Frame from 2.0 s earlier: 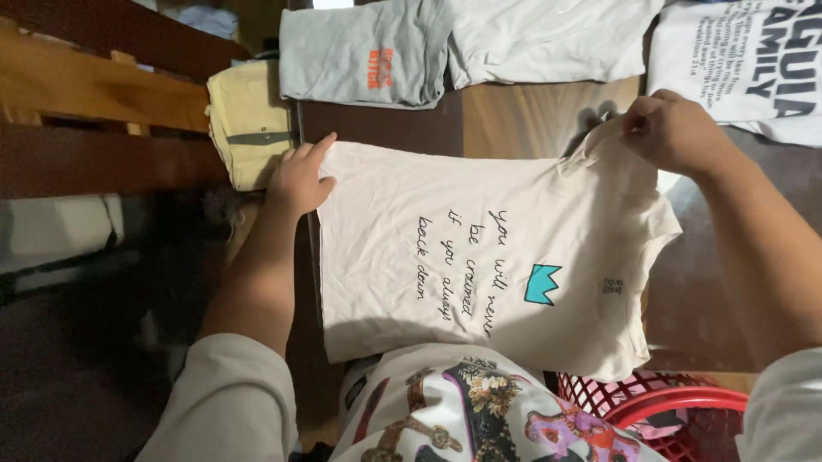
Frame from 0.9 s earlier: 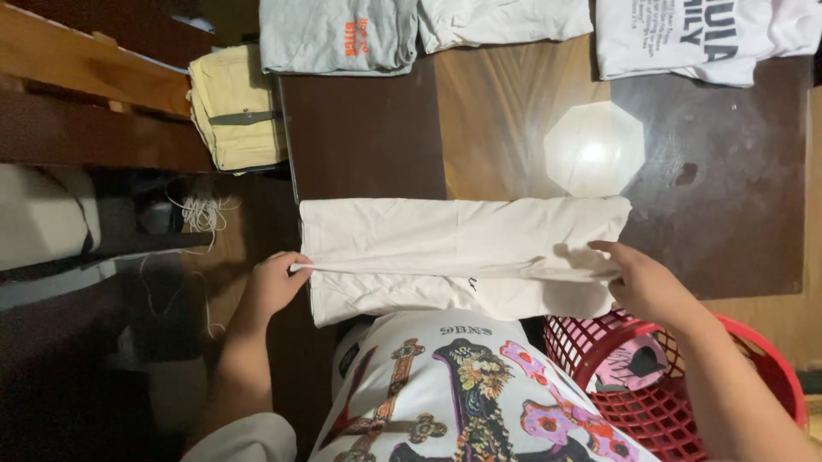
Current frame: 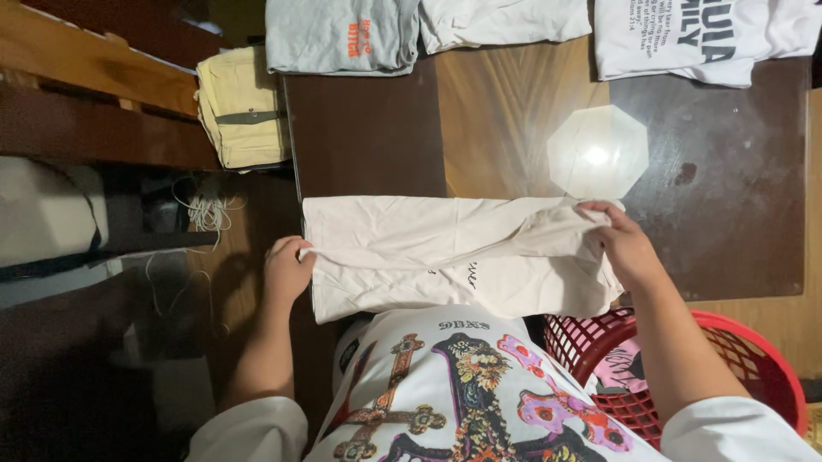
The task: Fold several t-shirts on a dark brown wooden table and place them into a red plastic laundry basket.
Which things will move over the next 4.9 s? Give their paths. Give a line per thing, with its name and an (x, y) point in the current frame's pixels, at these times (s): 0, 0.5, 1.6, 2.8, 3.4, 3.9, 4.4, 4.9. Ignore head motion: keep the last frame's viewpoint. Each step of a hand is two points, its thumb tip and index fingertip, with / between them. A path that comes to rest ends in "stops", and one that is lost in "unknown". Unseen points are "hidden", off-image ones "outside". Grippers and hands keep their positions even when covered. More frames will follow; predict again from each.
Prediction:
cream t-shirt with teal crown print: (460, 254) (454, 247) (450, 216) (408, 196) (469, 181) (492, 174) (468, 191) (427, 180)
left hand: (311, 256)/(310, 250) (331, 274)/(299, 268) (303, 265)/(279, 241) (266, 213)/(258, 204) (439, 188)/(413, 161) (455, 168)/(454, 166) (413, 269)/(432, 260) (383, 204)/(377, 199)
right hand: (592, 239)/(579, 215) (586, 283)/(608, 277) (583, 247)/(597, 219) (405, 221)/(398, 182) (536, 172)/(564, 144) (513, 180)/(498, 194) (581, 151)/(502, 139) (477, 151)/(477, 138)

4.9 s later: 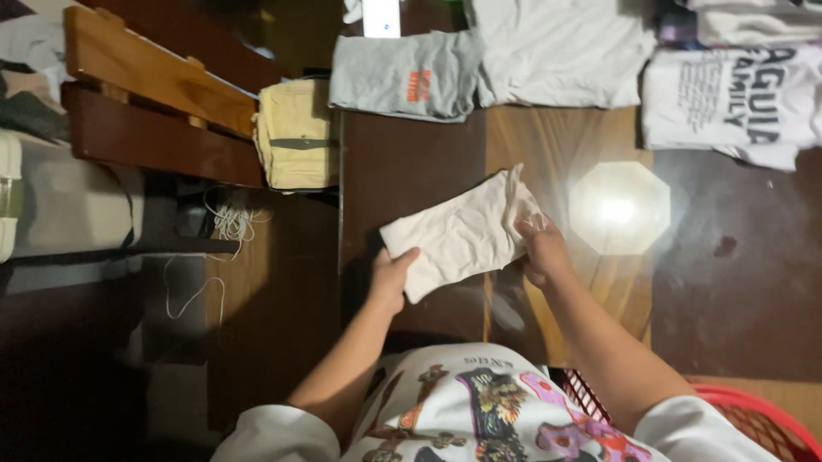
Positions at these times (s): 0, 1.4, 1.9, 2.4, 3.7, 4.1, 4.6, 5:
cream t-shirt with teal crown print: (462, 235) (421, 67) stops
pink t-shirt with black heart print: (672, 435) (672, 435) (645, 391) (627, 381) (423, 181) (433, 201) (410, 187) (406, 232)
left hand: (416, 251)/(410, 245) (479, 323)/(483, 307) (568, 369)/(570, 352) (545, 363)/(542, 343) (407, 183)/(394, 175) (414, 194)/(396, 164) (404, 200)/(399, 189) (382, 222)/(373, 219)
right hand: (516, 217)/(516, 204) (633, 374)/(630, 373) (671, 414)/(692, 417) (658, 398)/(662, 411) (389, 113)/(396, 94) (368, 56)/(389, 33) (365, 143)/(381, 127) (436, 246)/(439, 238)

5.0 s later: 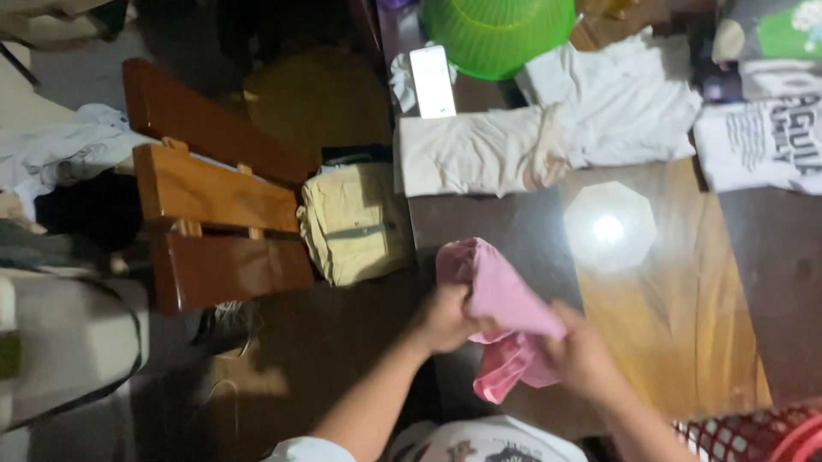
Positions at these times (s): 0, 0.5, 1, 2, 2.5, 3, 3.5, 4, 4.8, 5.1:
pink t-shirt with black heart print: (503, 314) (655, 387) outside outside outside outside outside hidden outside outside
left hand: (493, 312)/(473, 307) (608, 422)/(584, 378) outside unknown
right hand: (543, 327)/(539, 316) (733, 379)/(698, 378) outside outside outside outside outside outside outside outside

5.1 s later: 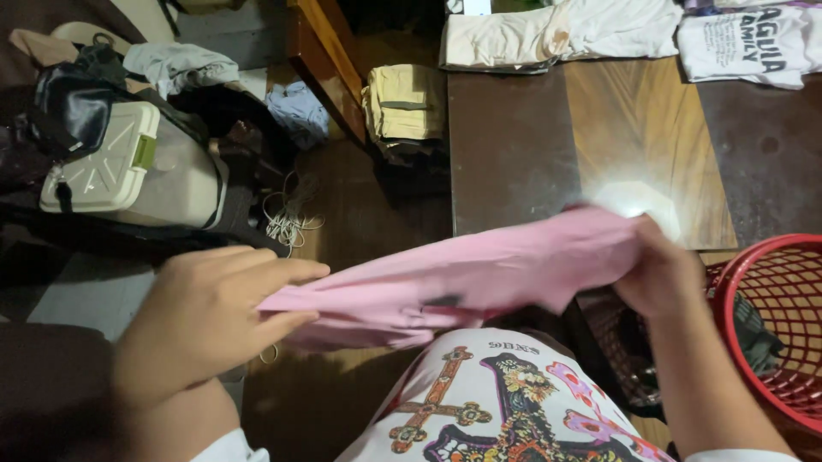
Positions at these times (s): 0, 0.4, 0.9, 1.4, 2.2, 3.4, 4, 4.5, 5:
pink t-shirt with black heart print: (462, 280) (561, 284) (534, 269) (633, 160) (552, 180) (583, 175) (580, 177) (583, 196) (566, 220)
left hand: (312, 318)/(316, 274) (365, 287)/(370, 274) (480, 271)/(487, 260) (433, 115)/(432, 117) (493, 202)/(474, 176) (590, 101)/(578, 100) (449, 142)/(441, 135) (457, 207)/(454, 200) (450, 221)/(451, 214)
right hand: (638, 231)/(615, 234) outside/(815, 274) (611, 263)/(597, 267) unknown

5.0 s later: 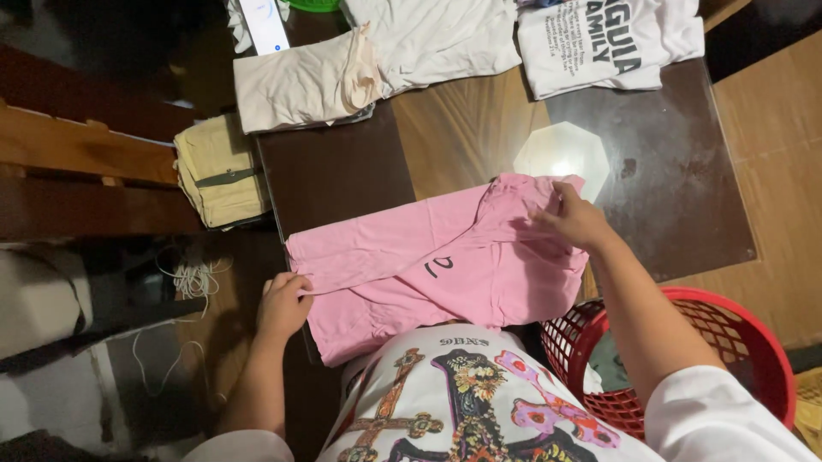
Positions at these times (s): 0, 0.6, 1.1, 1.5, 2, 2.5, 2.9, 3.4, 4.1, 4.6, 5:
pink t-shirt with black heart print: (439, 267) (436, 265) (435, 259) (429, 253) (423, 260) (415, 235) (418, 234) (419, 234) (377, 242) (438, 225) (428, 233)
left hand: (308, 295)/(307, 287) (330, 320)/(291, 313) (315, 312)/(301, 314) (326, 327)/(317, 320) (304, 335)/(306, 324) (280, 234)/(276, 233) (315, 259)/(266, 245) (311, 272)/(284, 269) (307, 266)/(289, 227) (386, 228)/(362, 218) (384, 252)/(388, 248)
right hand: (540, 210)/(558, 191) (535, 286)/(579, 272) (546, 245)/(549, 248) (527, 311)/(521, 308) (530, 299)/(515, 298) (515, 168)/(519, 171) (518, 233)/(535, 210) (435, 247)/(445, 204) (377, 236)/(369, 214) (511, 226)/(536, 196) (465, 224)/(468, 222)

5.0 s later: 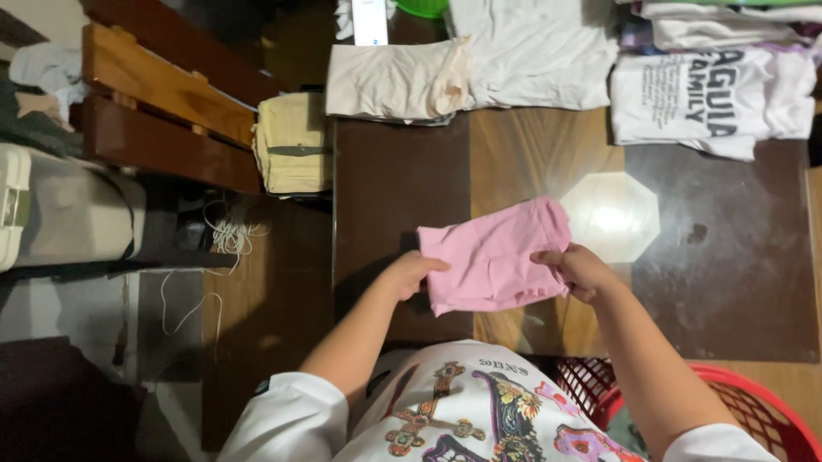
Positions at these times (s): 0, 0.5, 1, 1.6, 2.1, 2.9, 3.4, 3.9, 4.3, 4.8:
pink t-shirt with black heart print: (495, 257) (413, 48) (409, 72) stops
white t-shirt with black script: (718, 428) (718, 428) (718, 428) (718, 428) (654, 418) outside outside hidden outside outside
left hand: (447, 265)/(450, 261) (331, 110)/(328, 96) (350, 123)/(366, 107) (540, 320)/(561, 303) (633, 404)/(656, 404) (623, 380)/(618, 355) (482, 387)/(500, 372) (217, 418)/(233, 371) (261, 347)/(233, 346) outside/(253, 370)
right hand: (538, 257)/(537, 255) (478, 81)/(472, 75) (486, 113)/(480, 67) (593, 336)/(606, 312) (595, 391)/(609, 390) (741, 399)/(696, 355) (624, 461)/(609, 427) (462, 444)/(477, 451) (448, 422)/(470, 387) (327, 449)/(306, 415)

